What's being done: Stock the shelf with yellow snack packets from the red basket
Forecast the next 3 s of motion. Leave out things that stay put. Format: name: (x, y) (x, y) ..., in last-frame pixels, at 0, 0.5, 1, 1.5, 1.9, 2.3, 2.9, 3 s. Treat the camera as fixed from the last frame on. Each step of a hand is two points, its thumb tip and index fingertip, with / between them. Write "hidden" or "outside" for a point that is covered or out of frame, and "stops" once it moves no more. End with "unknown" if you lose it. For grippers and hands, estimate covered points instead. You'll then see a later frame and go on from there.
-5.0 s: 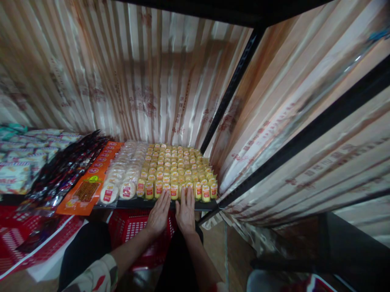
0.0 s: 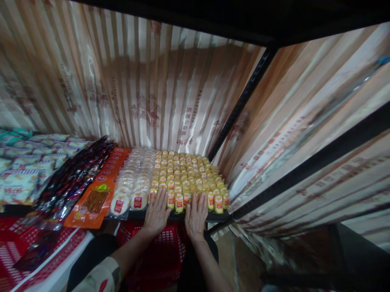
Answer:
left hand: (167, 208)/(168, 193) (169, 213)/(172, 199) (170, 245)/(175, 227) (165, 239)/(167, 223) (157, 242)/(159, 223) (134, 278)/(141, 259) outside outside
right hand: (189, 206)/(195, 193) (188, 210)/(195, 197) (174, 237)/(174, 221) (166, 234)/(164, 222) (160, 233)/(160, 222) (138, 268)/(137, 259) outside outside

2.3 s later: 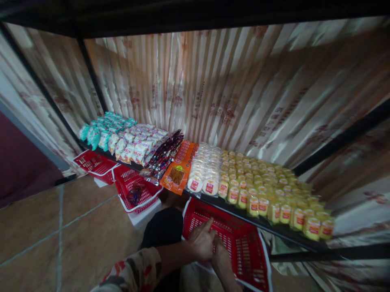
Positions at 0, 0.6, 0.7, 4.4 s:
dark red foil snack packet: (135, 195) (135, 195) (135, 195) (127, 166)
left hand: (214, 247)/(216, 237) (166, 244)/(175, 238) (161, 244)/(171, 238) (120, 175)/(123, 178)
right hand: (210, 244)/(206, 236) (166, 243)/(165, 232) (162, 243)/(162, 232) (125, 166)/(130, 169)

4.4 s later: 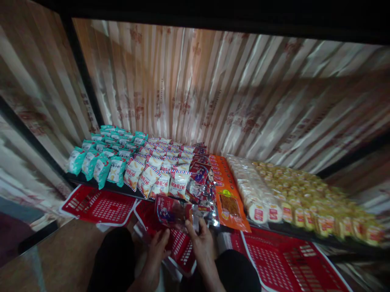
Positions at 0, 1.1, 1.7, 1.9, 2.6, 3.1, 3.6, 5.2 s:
dark red foil snack packet: (177, 213) (203, 216) (205, 199) (203, 199) (208, 194) (210, 176) (204, 176) (201, 175)
left hand: (166, 229)/(165, 228) (193, 224)/(190, 218) (218, 218)/(209, 202) (208, 210)/(207, 207) (208, 194)/(205, 195) (207, 194)/(203, 179) (201, 199)/(202, 185) (199, 195)/(198, 180)
right hand: (187, 220)/(187, 219) (204, 237)/(201, 228) (209, 227)/(210, 209) (203, 229)/(203, 210) (215, 203)/(213, 202) (217, 187)/(218, 185) (208, 185)/(210, 187) (210, 173)/(207, 177)

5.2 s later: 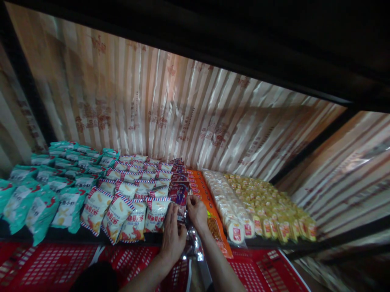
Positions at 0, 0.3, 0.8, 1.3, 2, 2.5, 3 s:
dark red foil snack packet: (180, 201) (180, 201) (178, 200) (178, 199) (178, 198) (177, 199) (177, 208)
left hand: (179, 226)/(177, 206) (178, 227)/(177, 207) (180, 221)/(176, 205) (179, 221)/(176, 204) (182, 222)/(177, 206) (182, 231)/(179, 212) (173, 251)/(179, 231)
right hand: (189, 197)/(186, 200) (188, 195)/(186, 199) (187, 195)/(184, 199) (187, 194)/(183, 198) (187, 196)/(184, 198) (189, 203)/(187, 200) (186, 223)/(184, 217)

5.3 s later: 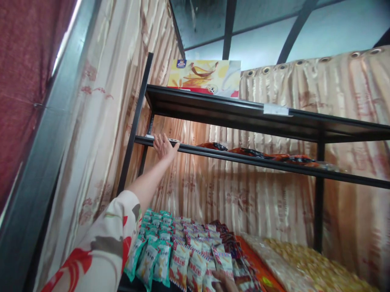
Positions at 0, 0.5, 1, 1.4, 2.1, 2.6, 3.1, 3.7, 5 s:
smartphone in a pale case: (163, 140) (166, 139) (168, 144) (170, 150) (195, 287) outside outside outside outside

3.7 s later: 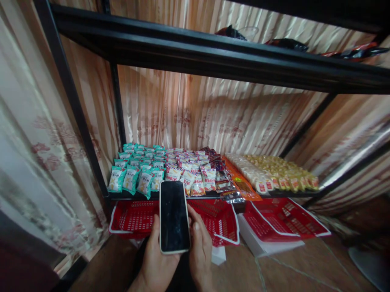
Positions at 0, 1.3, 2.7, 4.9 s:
smartphone in a pale case: (174, 217) (174, 219) (173, 222) (169, 208)
left hand: (163, 217)/(176, 212) (157, 214)/(183, 217) (158, 217)/(179, 217) (153, 205)/(175, 199)
right hand: (195, 222)/(187, 208) (210, 221)/(199, 206) (214, 206)/(223, 184) (222, 237)/(202, 212)

